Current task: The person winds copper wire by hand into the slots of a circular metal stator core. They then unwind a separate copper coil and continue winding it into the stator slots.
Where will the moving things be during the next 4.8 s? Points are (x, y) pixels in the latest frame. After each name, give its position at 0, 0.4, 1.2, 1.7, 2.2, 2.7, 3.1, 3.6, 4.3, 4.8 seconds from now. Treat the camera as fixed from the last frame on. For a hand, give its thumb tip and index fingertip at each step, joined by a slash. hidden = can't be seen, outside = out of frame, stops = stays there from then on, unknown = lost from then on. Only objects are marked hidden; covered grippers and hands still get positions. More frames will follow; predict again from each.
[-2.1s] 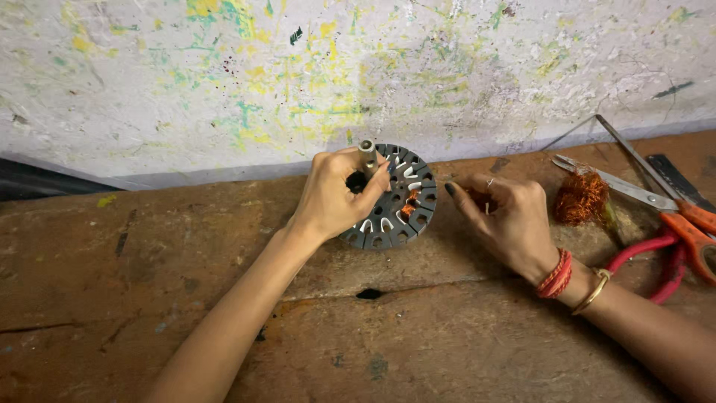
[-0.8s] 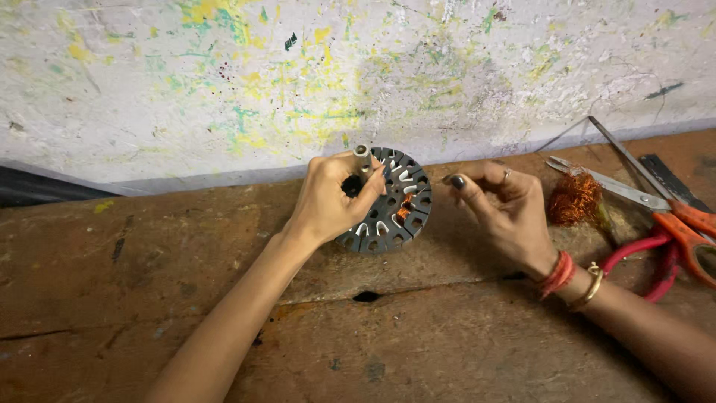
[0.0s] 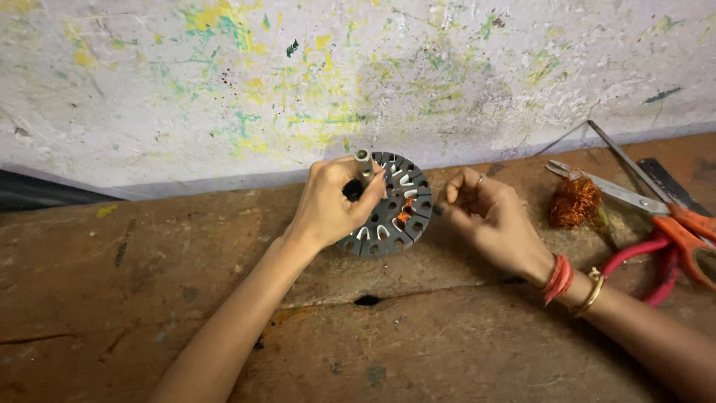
right hand: (448, 207)/(449, 204) (451, 203)/(453, 202) (450, 202)/(476, 214) (453, 214)/(487, 217) (477, 202)/(500, 195) (505, 155)/(475, 173) (495, 175)/(476, 169) (483, 190)/(461, 181) (530, 135)/(498, 129) (505, 147)/(491, 126)

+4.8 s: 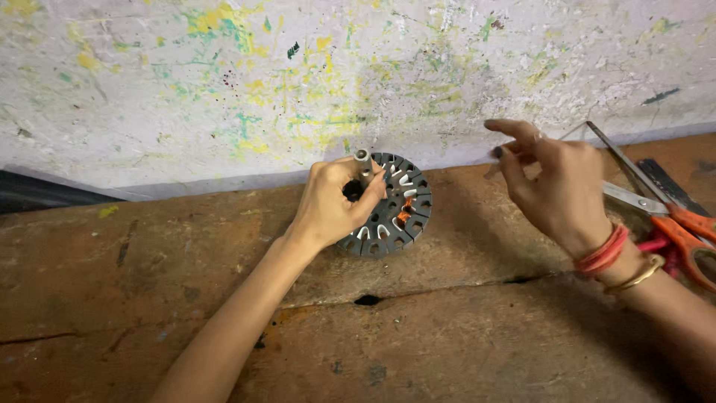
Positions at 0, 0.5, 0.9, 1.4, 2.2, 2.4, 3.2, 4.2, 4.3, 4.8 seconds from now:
right hand: (505, 149)/(492, 127) (455, 228)/(433, 166) (443, 212)/(432, 179) (456, 188)/(447, 180) (439, 217)/(421, 196) (440, 219)/(432, 212) (456, 217)/(464, 217) (444, 222)/(425, 181) (447, 217)/(434, 202) (449, 200)/(457, 203)

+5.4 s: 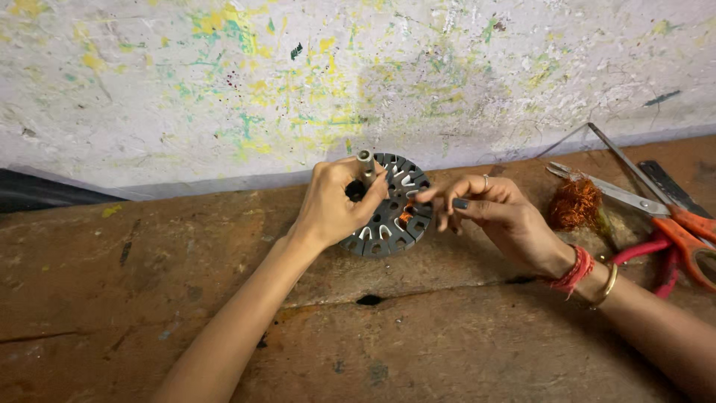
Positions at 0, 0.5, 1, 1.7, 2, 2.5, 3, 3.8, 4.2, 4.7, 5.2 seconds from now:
round slotted metal stator with shaft: (380, 205) (382, 205) (380, 205) (381, 205) (381, 204) (381, 205) (381, 204) (380, 205) (381, 205) (379, 205) (366, 200)
left hand: (383, 179)/(381, 180) (381, 179)/(379, 176) (380, 179)/(379, 176) (381, 178)/(380, 176) (382, 180)/(380, 177) (380, 179)/(380, 179) (381, 178)/(380, 175) (381, 179)/(381, 172) (382, 178)/(381, 179) (378, 180)/(378, 176) (354, 166)/(358, 182)
right hand: (463, 204)/(452, 213) (452, 205)/(450, 220) (452, 206)/(444, 192) (463, 218)/(452, 223) (458, 224)/(457, 228) (458, 208)/(451, 190) (462, 211)/(444, 191) (470, 196)/(453, 195) (472, 197)/(460, 199) (452, 225)/(453, 202) (456, 213)/(440, 204)

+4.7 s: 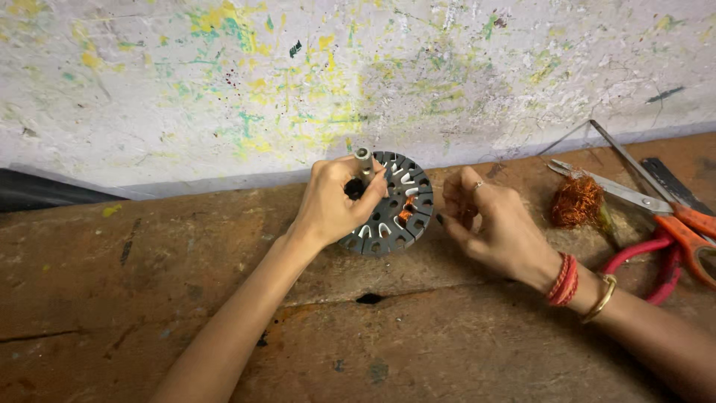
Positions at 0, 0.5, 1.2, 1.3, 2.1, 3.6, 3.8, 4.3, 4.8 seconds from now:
round slotted metal stator with shaft: (380, 203) (366, 198) (362, 193) stops
tangled copper wire bundle: (576, 201) (576, 201) (576, 201) (576, 201) hidden hidden hidden (461, 187) (491, 148)
left hand: (379, 178)/(379, 174) (355, 164)/(359, 180) (348, 153)/(352, 169) (347, 152)/(352, 161) (352, 145)/(348, 128) outside/(557, 383) outside/(546, 358) (502, 342)/(509, 253) (466, 178)/(491, 124)
right hand: (453, 223)/(454, 200) (457, 211)/(441, 202) (471, 212)/(457, 203) (497, 183)/(481, 183) (532, 200)/(551, 148) (449, 225)/(446, 182) (448, 224)/(444, 181) (457, 210)/(453, 156) (490, 157)/(493, 118)

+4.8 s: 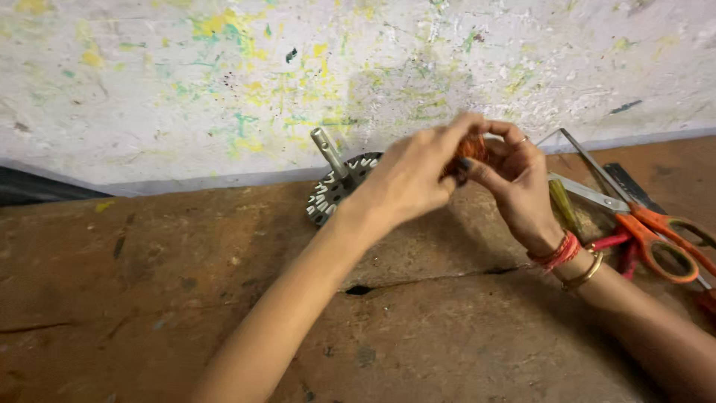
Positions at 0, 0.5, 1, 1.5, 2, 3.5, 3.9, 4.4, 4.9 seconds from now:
tangled copper wire bundle: (472, 153) (432, 48) (417, 55) (393, 40) (435, 104) (425, 114) (292, 19) (219, 34) (451, 116)
left hand: (449, 182)/(473, 131) (436, 53)/(411, 6) (424, 37)/(419, 14) (399, 34)/(387, 2) (449, 111)/(458, 54) (432, 150)/(426, 104) outside outside/(209, 6) (452, 148)/(460, 105)
right hand: (472, 163)/(474, 126) (444, 123)/(430, 128) (493, 119)/(494, 137) (512, 121)/(537, 146) (488, 112)/(481, 126) (494, 127)/(480, 137) (530, 113)/(519, 102) (608, 57)/(565, 72) (562, 115)/(541, 12)

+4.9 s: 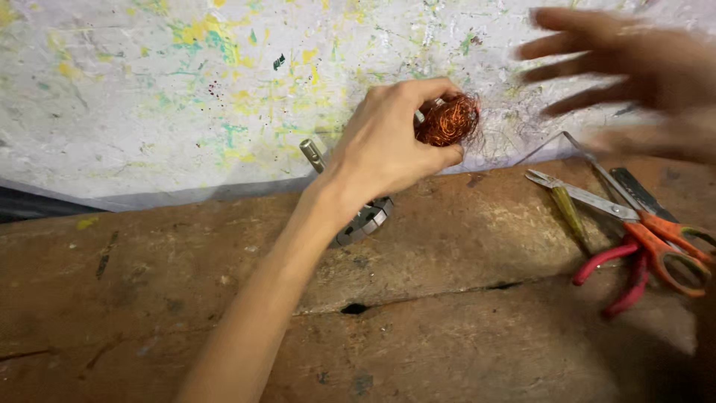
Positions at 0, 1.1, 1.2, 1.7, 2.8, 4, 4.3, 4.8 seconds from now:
tangled copper wire bundle: (449, 120) (438, 155) (423, 180) (413, 83) (386, 147) (400, 171) (394, 78) (402, 177)
left hand: (451, 151)/(458, 107) (433, 165)/(455, 126) (431, 180)/(450, 151) (404, 75)/(412, 56) (389, 143)/(386, 130) (402, 156)/(411, 148) (381, 72)/(389, 53) (403, 162)/(409, 151)
right hand: (563, 117)/(540, 11) (448, 164)/(450, 173) (444, 159)/(449, 175) (439, 169)/(447, 195) (451, 147)/(465, 169) (450, 139)/(466, 168) (434, 168)/(444, 193) (451, 133)/(467, 166)

